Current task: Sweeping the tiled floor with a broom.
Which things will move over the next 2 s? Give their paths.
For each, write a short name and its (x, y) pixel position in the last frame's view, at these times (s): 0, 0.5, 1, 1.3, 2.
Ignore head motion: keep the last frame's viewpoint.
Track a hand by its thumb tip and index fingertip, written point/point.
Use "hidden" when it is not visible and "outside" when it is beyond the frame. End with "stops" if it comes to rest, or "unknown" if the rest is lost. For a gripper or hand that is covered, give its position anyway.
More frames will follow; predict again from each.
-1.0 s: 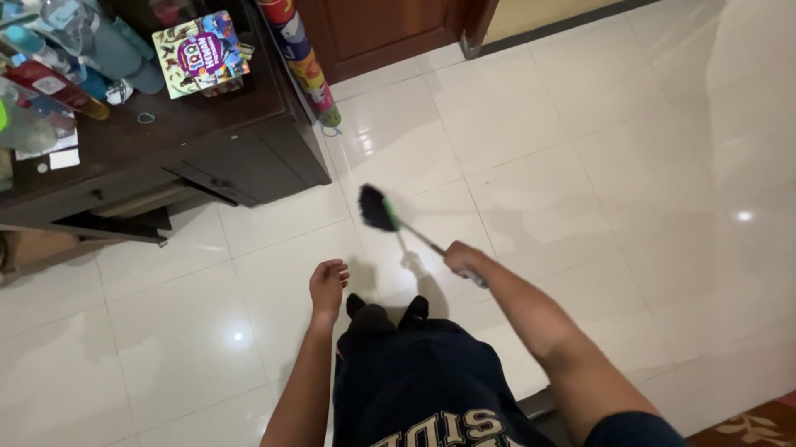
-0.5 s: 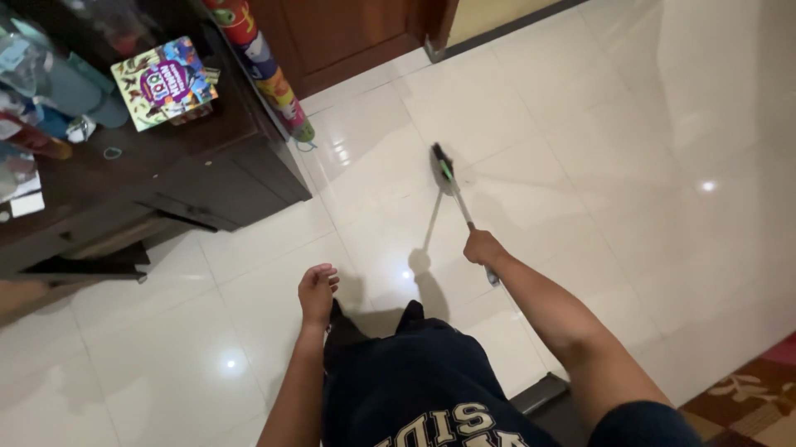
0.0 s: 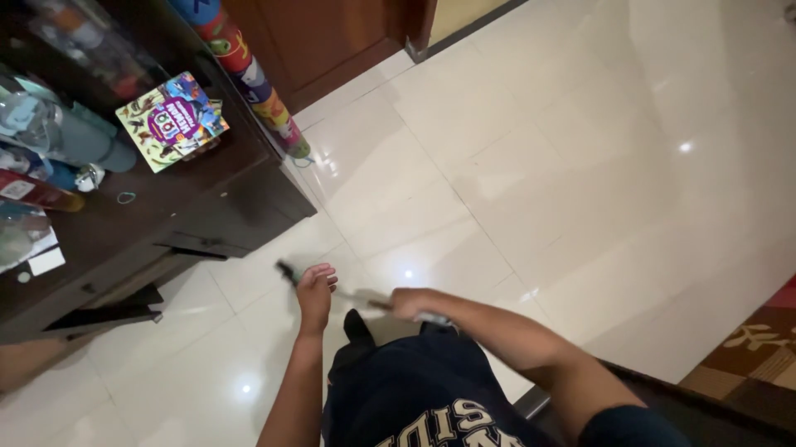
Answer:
broom with black bristles: (354, 299) (328, 286) (444, 174) (477, 146) (376, 188)
left hand: (322, 275)/(329, 266) (289, 271)/(295, 266) (318, 212)/(325, 208) (327, 194)/(333, 189) (343, 178)/(348, 174)
right hand: (392, 315)/(389, 310) (371, 306)/(366, 303) (470, 208)/(470, 212) (489, 186)/(492, 192) (413, 219)/(414, 225)

